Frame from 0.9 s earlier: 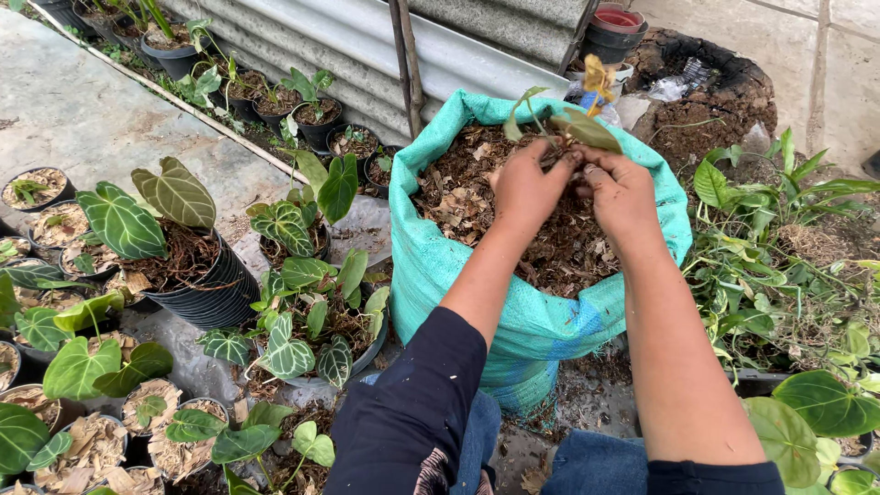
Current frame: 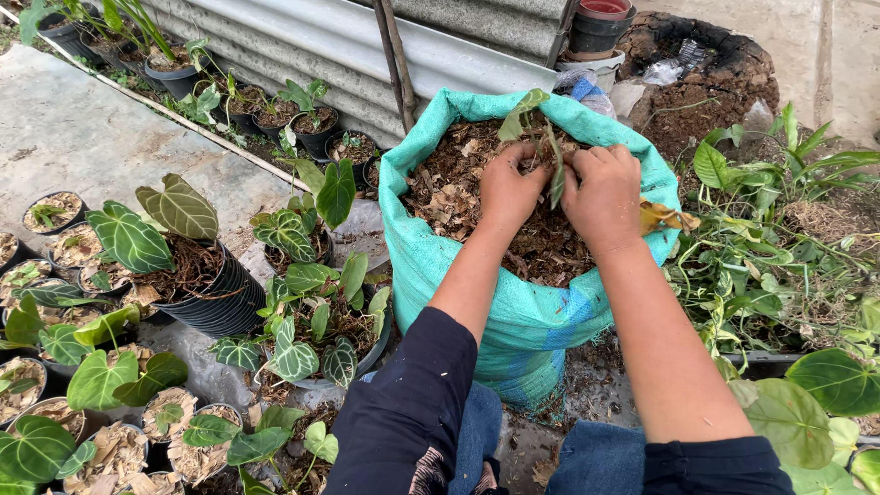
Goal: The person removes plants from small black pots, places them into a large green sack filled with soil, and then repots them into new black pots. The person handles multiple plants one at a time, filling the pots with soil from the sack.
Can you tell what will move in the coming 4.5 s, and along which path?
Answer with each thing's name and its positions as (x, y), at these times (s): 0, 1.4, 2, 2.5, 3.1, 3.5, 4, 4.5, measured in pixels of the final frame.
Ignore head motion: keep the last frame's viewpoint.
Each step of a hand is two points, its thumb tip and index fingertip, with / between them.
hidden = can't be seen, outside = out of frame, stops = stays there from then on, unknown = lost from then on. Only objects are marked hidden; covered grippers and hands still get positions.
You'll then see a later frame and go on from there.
seedling with dark white-veined leaf: (529, 135) (553, 151) (550, 160) (534, 170) (546, 160) (572, 172) (575, 162) (552, 140)
plant cutting with green and yellow leaves: (605, 190) (618, 114) (618, 128) (632, 150) outside outside hidden hidden
left hand: (551, 160)/(540, 142) (583, 168)/(575, 147) (572, 178)/(559, 144) (562, 179)/(552, 162) (570, 177)/(558, 166) (594, 196)/(589, 178) (592, 192)/(582, 176) (579, 169)/(569, 156)
right hand: (565, 169)/(568, 164) (589, 135)/(591, 128) (589, 144)/(591, 139) (600, 138)/(594, 141) outside/(870, 203) outside/(873, 453) outside (701, 222)/(695, 199)

